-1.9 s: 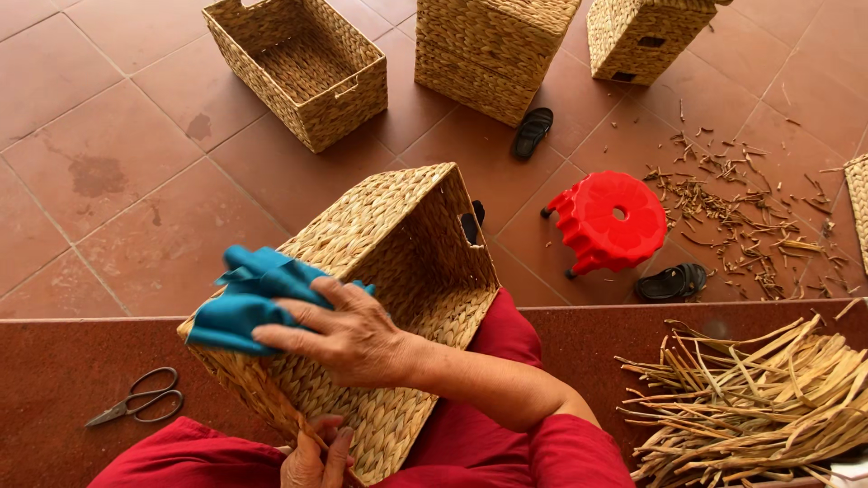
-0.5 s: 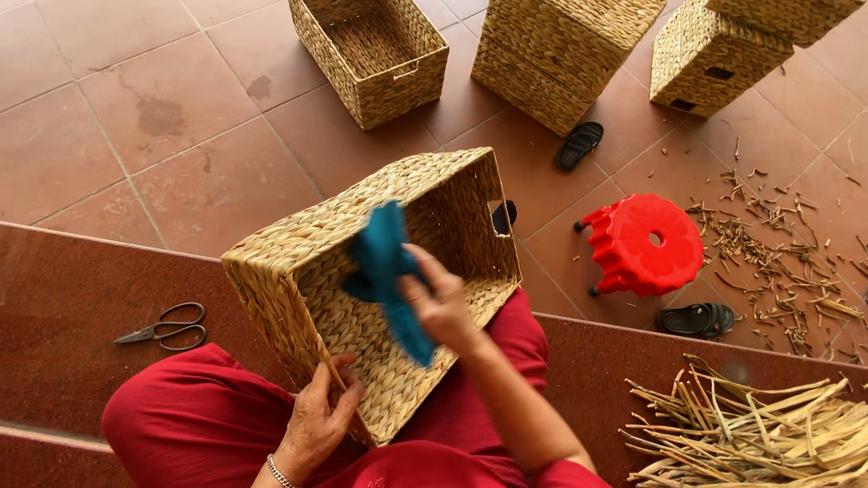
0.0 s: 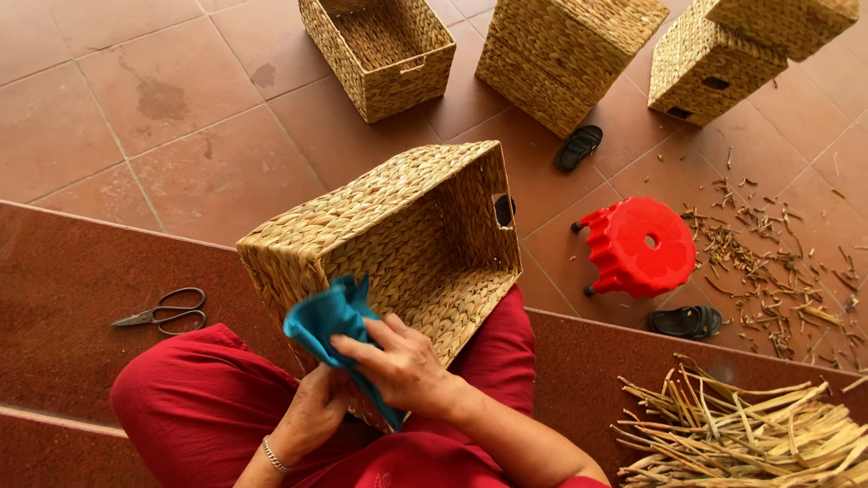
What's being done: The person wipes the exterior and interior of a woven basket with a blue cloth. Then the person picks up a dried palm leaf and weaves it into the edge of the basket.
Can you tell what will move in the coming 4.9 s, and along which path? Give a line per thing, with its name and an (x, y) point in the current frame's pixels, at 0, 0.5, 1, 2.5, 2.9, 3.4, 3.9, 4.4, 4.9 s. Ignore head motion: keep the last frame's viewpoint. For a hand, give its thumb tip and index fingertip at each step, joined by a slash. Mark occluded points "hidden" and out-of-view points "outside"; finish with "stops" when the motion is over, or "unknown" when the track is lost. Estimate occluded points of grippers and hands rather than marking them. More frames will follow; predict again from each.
large woven basket: (384, 271) (375, 260) (386, 266) (386, 274) (390, 273) (379, 267) (377, 262) (388, 269) (405, 274)
blue cloth: (336, 332) (378, 393) (475, 283) (387, 317) (431, 296) (427, 297) (458, 285) (403, 335) (302, 224)
left hand: (346, 389)/(356, 367) (351, 361)/(342, 321) (339, 327)/(334, 322) (349, 358)/(346, 353) (348, 363)/(345, 356) (339, 362)/(332, 349) (339, 371)/(332, 358) (351, 377)/(345, 358) (375, 385)/(370, 366)
right hand: (359, 368)/(338, 342) (404, 416)/(380, 401) (475, 297)/(463, 274) (380, 337)/(373, 318) (441, 301)/(423, 285) (421, 314)/(420, 289) (465, 303)/(458, 276) (414, 344)/(409, 318) (358, 260)/(337, 225)

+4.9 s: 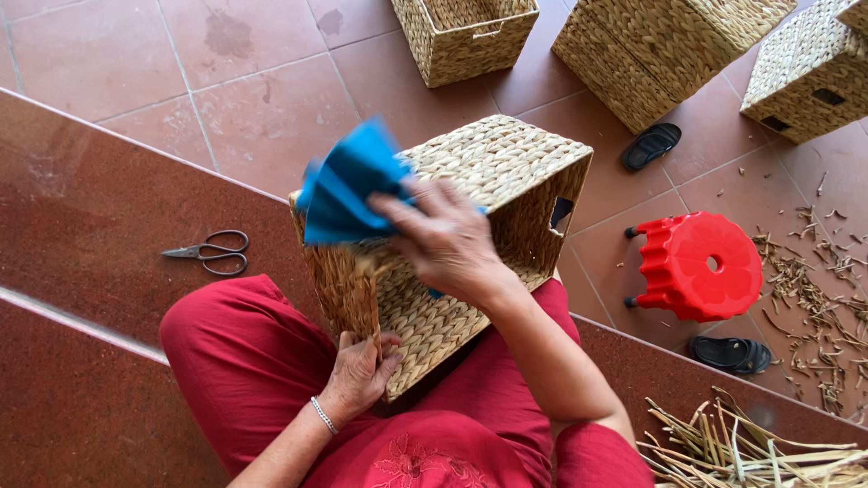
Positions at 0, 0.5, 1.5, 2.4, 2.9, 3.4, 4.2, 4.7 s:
large woven basket: (441, 251) (431, 250) (384, 163) (238, 147) (255, 141) stops
smaller woven basket: (465, 34) (465, 34) (465, 34) (465, 34) (465, 34) (529, 77) (575, 108) (550, 170)
blue cloth: (355, 190) (521, 146) (567, 264) (460, 279) (453, 303) (451, 313) (593, 255) (493, 228)
left hand: (397, 358)/(395, 339) (399, 361)/(396, 344) (354, 89)/(360, 108) (156, 97)/(153, 91) unknown
right hand: (405, 236)/(390, 197) (523, 167)/(526, 152) (577, 258)/(577, 246) (461, 286)/(462, 269) (455, 329)/(450, 300) (457, 342)/(452, 312) (593, 264)/(600, 256) (509, 270)/(502, 237)

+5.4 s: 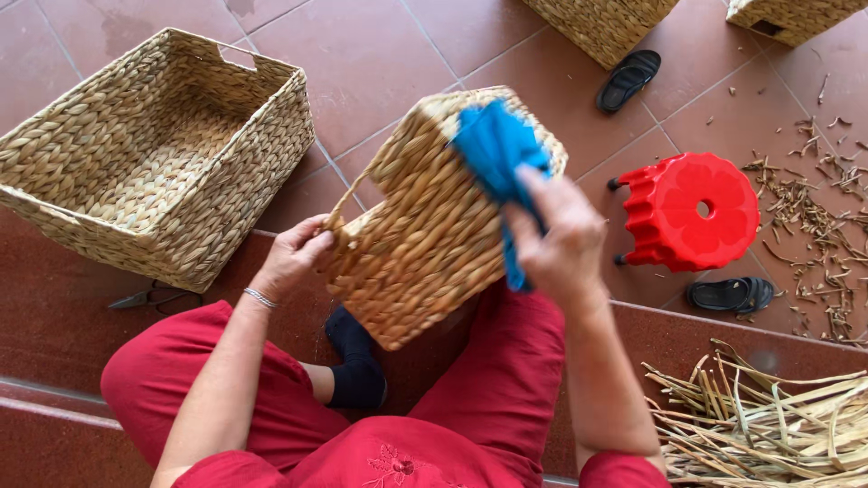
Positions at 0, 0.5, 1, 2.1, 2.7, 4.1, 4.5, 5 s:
smaller woven basket: (437, 217) (448, 190) (418, 214) (406, 254) (415, 304) (469, 210) (482, 210) (473, 216)
blue cloth: (499, 160) (361, 315) (544, 112) (581, 178) (608, 241) (615, 185) (394, 284) (553, 195)
left hand: (334, 226)/(348, 215) (317, 223)/(329, 232) (314, 227)/(325, 228) (353, 201)/(350, 176) (437, 209)/(424, 226) (386, 207)/(388, 185) (383, 189)/(387, 186) (385, 185)/(390, 186)
right hand: (510, 210)/(521, 172) (381, 365)/(357, 329) (530, 131)/(541, 98) (573, 205)/(581, 170) (592, 261)/(596, 239) (585, 221)/(612, 196) (403, 317)/(383, 292) (524, 240)/(535, 200)

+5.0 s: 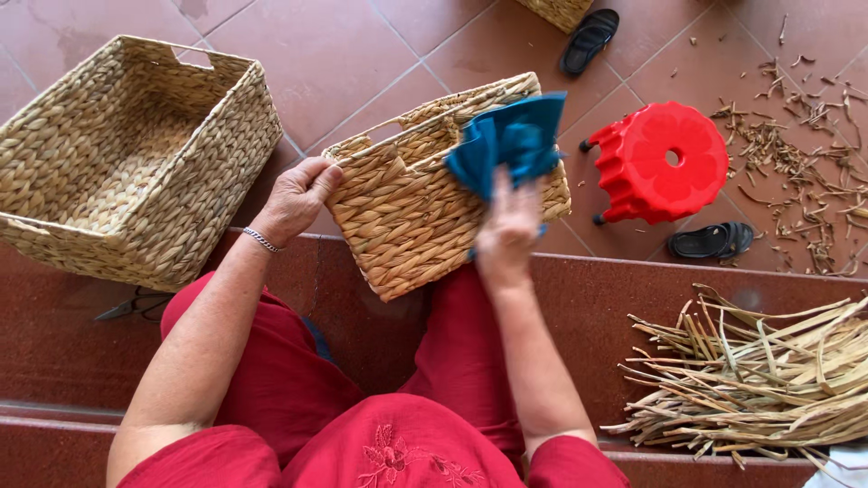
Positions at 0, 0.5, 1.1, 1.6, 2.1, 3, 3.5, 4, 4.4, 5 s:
smaller woven basket: (441, 186) (437, 180) (385, 166) (367, 168) (382, 159) (413, 169) (397, 165) (432, 174) (448, 176) (441, 193)
blue cloth: (505, 145) (496, 174) (562, 323) (561, 343) stops
bent dried palm leaf strip: hidden hidden hidden hidden (614, 378) (565, 336) stops
long dried palm leaf strip: hidden hidden hidden hidden hidden hidden (634, 386) (572, 348) (536, 297) (580, 476)
left hand: (349, 163)/(355, 165) (338, 162)/(343, 165) (269, 188)/(268, 194) (266, 185)/(258, 182) (280, 185)/(260, 163) (355, 229)/(355, 220) (343, 226)/(346, 215) (454, 284)/(460, 269) (418, 229)/(434, 239) (457, 141)/(437, 118)
right hand: (495, 205)/(500, 162) (494, 222)/(488, 187) (539, 324)/(553, 310) (658, 391)/(648, 380) (465, 310)/(476, 295) (636, 360)/(638, 346) (574, 315)/(573, 308) (459, 285)/(462, 276) (621, 326)/(621, 329) (747, 371)/(757, 367)

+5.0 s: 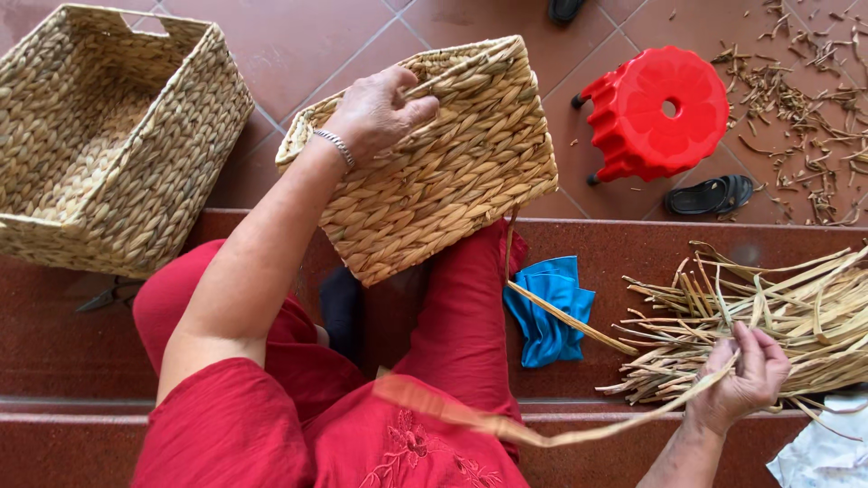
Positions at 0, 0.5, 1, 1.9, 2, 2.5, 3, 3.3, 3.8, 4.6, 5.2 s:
smaller woven basket: (423, 160) (430, 173) (521, 205) (622, 314) (629, 323) (616, 325) (618, 328) (620, 330) (618, 331) (601, 318) (604, 324)
long dried palm leaf strip: (576, 436) (649, 465) outside (575, 460) (574, 467) (704, 464) outside outside outside outside outside
left hand: (436, 102)/(414, 78) (465, 128)/(453, 124) (577, 137)/(556, 123) (728, 309)/(700, 300) (729, 326)/(710, 314) (675, 358)/(671, 347) (699, 375)/(694, 360) (665, 366)/(668, 354) (685, 376)/(678, 367) (663, 358)/(682, 362) (672, 370)/(688, 377)
right hand: (743, 328)/(753, 324) (708, 354)/(729, 315) (649, 432)/(669, 390) (649, 445)/(663, 428) (647, 432)/(671, 435) (694, 470)/(719, 467) (720, 426)/(748, 434) (692, 399)/(719, 404) (686, 398)/(706, 400) (706, 421)/(718, 426) (693, 407)/(710, 412)

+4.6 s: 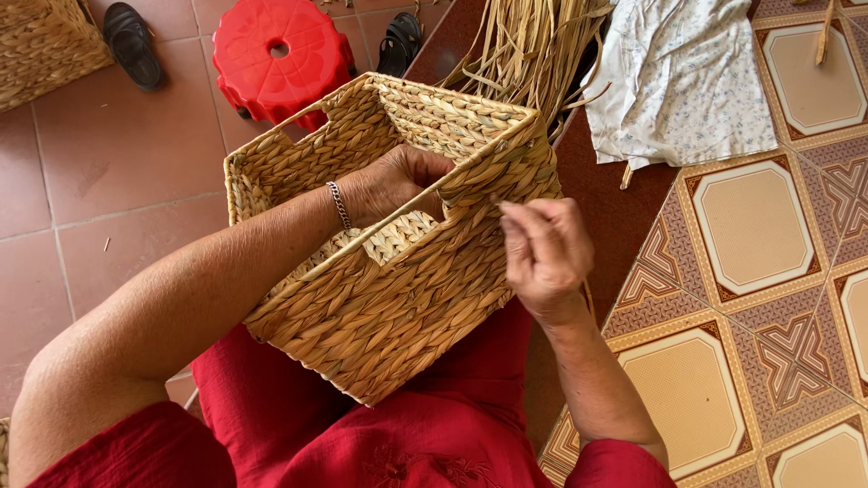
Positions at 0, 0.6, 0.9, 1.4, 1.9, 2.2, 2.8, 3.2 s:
long dried palm leaf strip: (576, 278) (584, 273) (514, 222) (420, 142) (581, 145) (596, 157) (603, 129) (604, 152)
left hand: (451, 203)/(467, 189) (458, 206)/(476, 194) (445, 184)/(448, 187) (328, 58)/(338, 69) (432, 212)/(446, 205) (445, 223)/(462, 209) (444, 217)/(465, 202) (455, 214)/(466, 158)
right hand: (501, 211)/(505, 206) (485, 214)/(488, 207) (490, 218)/(502, 195) (493, 218)/(507, 211) (475, 243)/(466, 226) (476, 244)/(470, 227) (464, 230)/(477, 217) (512, 243)/(512, 245)

